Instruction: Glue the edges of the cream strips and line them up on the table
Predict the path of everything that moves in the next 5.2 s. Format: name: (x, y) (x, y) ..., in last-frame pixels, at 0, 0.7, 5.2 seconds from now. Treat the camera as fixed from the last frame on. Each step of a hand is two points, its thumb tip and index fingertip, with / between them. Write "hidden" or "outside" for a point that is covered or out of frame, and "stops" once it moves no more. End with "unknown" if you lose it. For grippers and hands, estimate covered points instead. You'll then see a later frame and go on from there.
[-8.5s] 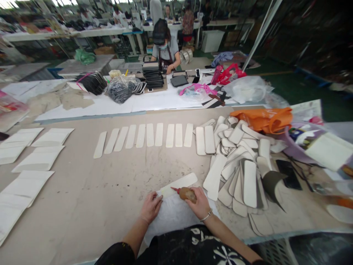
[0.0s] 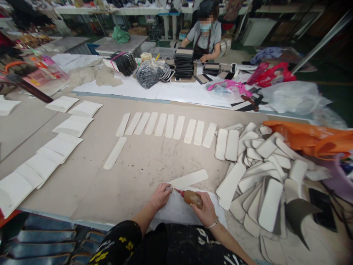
glue bottle with red nozzle: (191, 197) (212, 189) hidden
cream strip: (188, 180) (188, 179) (126, 152)
left hand: (169, 192)/(174, 190) (169, 192)/(173, 190) (225, 195)/(224, 194)
right hand: (193, 203)/(195, 194) (211, 194)/(216, 187) unknown

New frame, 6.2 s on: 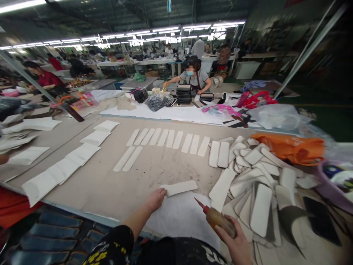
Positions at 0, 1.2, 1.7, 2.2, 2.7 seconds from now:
glue bottle with red nozzle: hidden (191, 193) (199, 193) (177, 197) (193, 201)
left hand: (162, 196)/(166, 195) (158, 203)/(163, 201) stops

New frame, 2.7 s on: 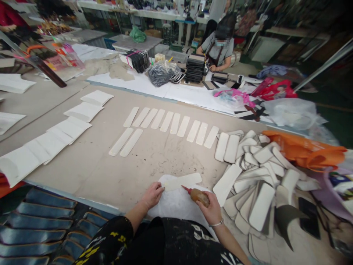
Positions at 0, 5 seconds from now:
cream strip: (183, 181) (143, 142)

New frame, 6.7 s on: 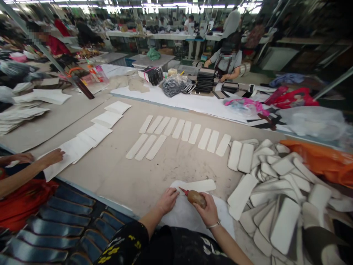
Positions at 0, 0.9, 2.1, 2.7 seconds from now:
glue bottle with red nozzle: (196, 197) (224, 197) (219, 204) (202, 200)
right hand: (195, 202)/(199, 195) (222, 199)/(229, 195) (219, 207)/(223, 200) (204, 206)/(207, 198)

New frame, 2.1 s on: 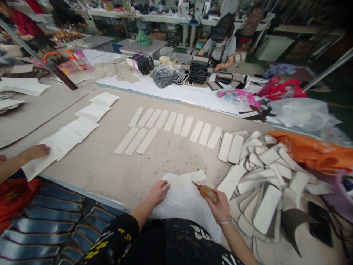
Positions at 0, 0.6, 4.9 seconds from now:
glue bottle with red nozzle: (208, 194) (192, 192) hidden
cream strip: (186, 178) (187, 178) (153, 144)
left hand: (167, 189)/(170, 187) (167, 189)/(170, 187) (222, 191)/(220, 191)
right hand: (207, 197)/(211, 190) (193, 197)/(197, 189) unknown

